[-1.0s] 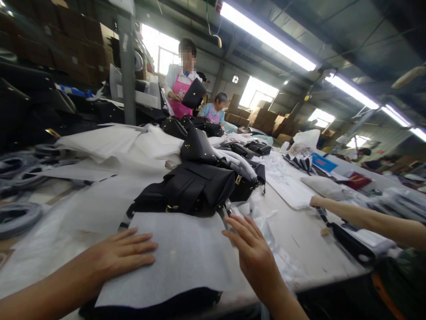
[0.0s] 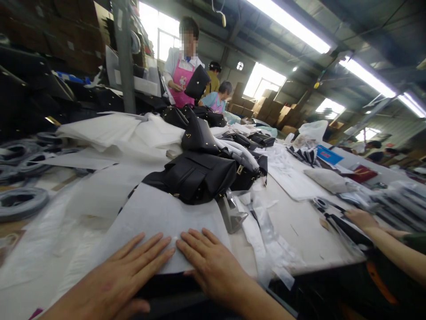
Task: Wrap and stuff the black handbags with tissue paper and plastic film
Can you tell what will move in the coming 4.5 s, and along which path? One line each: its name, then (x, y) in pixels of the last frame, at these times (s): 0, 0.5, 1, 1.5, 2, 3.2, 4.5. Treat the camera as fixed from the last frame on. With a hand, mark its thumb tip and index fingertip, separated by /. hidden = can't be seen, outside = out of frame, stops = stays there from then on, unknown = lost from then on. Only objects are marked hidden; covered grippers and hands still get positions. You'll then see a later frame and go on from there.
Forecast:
white tissue sheet: (170, 229) (172, 237) (165, 237) (164, 235) (167, 235) (167, 235) (162, 219)
black handbag with gold clasp: (166, 284) (167, 289) (163, 279) (166, 276) (167, 270) (173, 263) (128, 270)
left hand: (155, 292)/(174, 256) (147, 286)/(168, 265) (137, 274)/(164, 261) (134, 275)/(165, 264) (136, 275)/(166, 261) (134, 278)/(163, 263) (141, 244)/(151, 232)
right hand: (183, 273)/(176, 243) (177, 304)/(175, 248) (185, 266)/(174, 247) (192, 269)/(175, 246) (199, 267)/(184, 261) (181, 252)/(187, 258) (180, 239)/(170, 237)

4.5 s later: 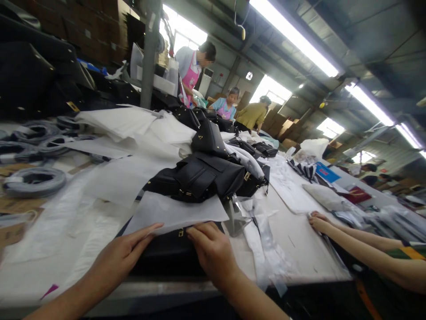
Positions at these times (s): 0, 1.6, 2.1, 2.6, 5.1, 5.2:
white tissue sheet: (176, 213) (185, 214) (188, 220) (176, 229) (170, 223) (170, 226)
black handbag with gold clasp: (170, 251) (235, 247) (206, 270) (176, 272) (187, 266) (187, 263)
right hand: (194, 234)/(184, 231) (185, 257)/(181, 241) (202, 258)/(197, 242) (195, 280)/(196, 248) (205, 257)/(197, 248) (208, 259)/(201, 246)

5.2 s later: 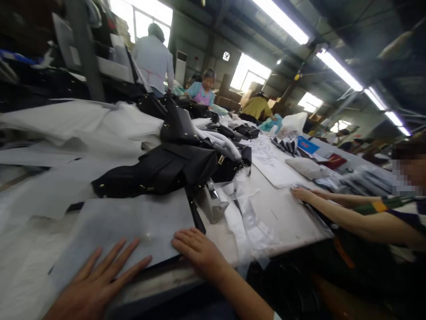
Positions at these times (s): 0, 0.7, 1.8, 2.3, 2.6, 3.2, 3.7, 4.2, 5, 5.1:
white tissue sheet: (133, 229) (137, 230) (139, 225) (140, 228) (140, 225) (132, 227) (134, 230) (137, 224) (140, 223) (140, 223)
black handbag with gold clasp: (156, 265) (148, 270) (147, 261) (140, 272) (136, 267) (143, 266) stops
left hand: (106, 282)/(144, 263) (124, 278)/(143, 259) unknown
right hand: (180, 255)/(172, 243) (171, 270)/(166, 252) (150, 258)/(149, 225) (156, 252)/(149, 227) (153, 249)/(152, 224) (152, 247)/(149, 223) (151, 250)/(147, 227) (152, 248)/(147, 228) (156, 253)/(154, 237) (155, 254)/(153, 237)

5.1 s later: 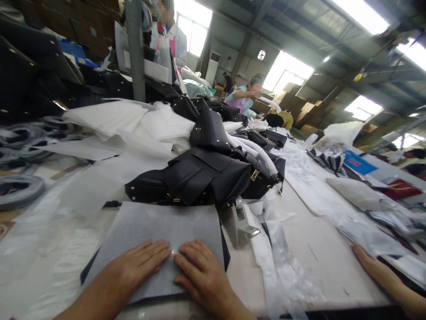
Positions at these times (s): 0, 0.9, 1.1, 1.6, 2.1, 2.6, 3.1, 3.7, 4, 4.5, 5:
white tissue sheet: (163, 236) (168, 234) (166, 234) (165, 234) (169, 240) (170, 250) (168, 249) (169, 247) (170, 245) (170, 243) (167, 247)
black handbag with gold clasp: (163, 293) (165, 292) (164, 295) (163, 290) (165, 283) (165, 289) (164, 288) (174, 214) (172, 213) (175, 218) (174, 222)
left hand: (152, 264)/(171, 253) (148, 258)/(172, 254) (150, 260)/(171, 255) (148, 259)/(172, 255) (152, 256)/(172, 248) (149, 267)/(179, 226) (153, 265)/(173, 224) (148, 276)/(168, 229) (155, 269)/(169, 226) (152, 272)/(163, 231) (152, 270)/(162, 231)
right hand: (176, 281)/(175, 259) (176, 274)/(172, 254) (177, 273)/(169, 253) (181, 257)/(174, 246) (188, 207)/(185, 207) (182, 207)/(181, 203) (177, 253)/(183, 229) (179, 250)/(183, 222) (181, 246)/(185, 219) (176, 242)/(187, 230) (173, 249)/(188, 238)

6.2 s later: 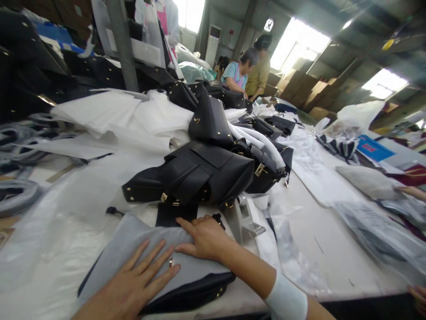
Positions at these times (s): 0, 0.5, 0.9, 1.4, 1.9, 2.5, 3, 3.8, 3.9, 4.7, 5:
white tissue sheet: (160, 251) (158, 250) (161, 247) (161, 247) (156, 247) (155, 251) (156, 248) (162, 251) (162, 251) (144, 250) (145, 249)
black handbag with gold clasp: (183, 292) (171, 298) (170, 303) (176, 298) (180, 292) (179, 294) (181, 291) (180, 291) (180, 292) (173, 281) (172, 283)
left hand: (133, 296)/(181, 267) (134, 297)/(180, 268) (148, 302)/(175, 283) (145, 294)/(177, 284) (140, 301)/(178, 284) (140, 294)/(176, 281) (134, 301)/(177, 279) (133, 307)/(178, 280) (132, 306)/(178, 279) (141, 299)/(176, 278) (140, 297)/(176, 278)
right hand: (173, 252)/(178, 219) outside/(182, 259) (196, 297)/(181, 271) (187, 250)/(183, 243) (165, 248)/(173, 226) (164, 245)/(173, 236) (169, 230)/(173, 233) (181, 210)/(181, 201) (178, 210)/(178, 204) (178, 254)/(171, 245) (176, 261)/(169, 246)

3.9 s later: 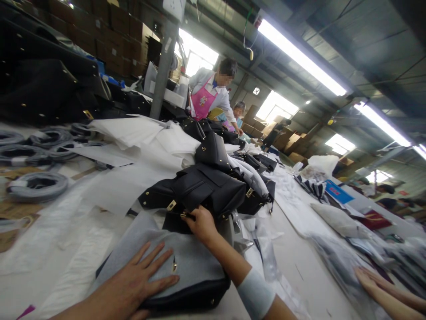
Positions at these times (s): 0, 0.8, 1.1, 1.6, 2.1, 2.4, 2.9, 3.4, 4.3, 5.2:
white tissue sheet: (166, 253) (149, 251) (151, 250) (149, 250) (149, 249) (148, 250) (148, 249) (147, 250) (151, 250) (152, 249)
black handbag with gold clasp: (180, 293) (172, 284) (172, 286) (170, 286) (172, 284) (174, 286) (173, 289) (171, 286) (170, 285) (172, 280)
left hand: (132, 306)/(180, 279) (139, 302)/(176, 280) (137, 301)/(177, 279) (136, 302)/(174, 277) (135, 304)/(177, 278) (136, 303)/(178, 280) (137, 303)/(177, 276) (140, 303)/(179, 278) (137, 305)/(175, 280) (145, 298)/(175, 276)
right hand: (183, 218)/(183, 213) (179, 258)/(173, 250) (177, 264)/(172, 251) (177, 267)/(170, 251) (181, 258)/(172, 250) (175, 259)/(169, 258) (175, 263)/(175, 264) (182, 269)/(175, 267) (193, 291)/(181, 295) (228, 314)/(230, 289)

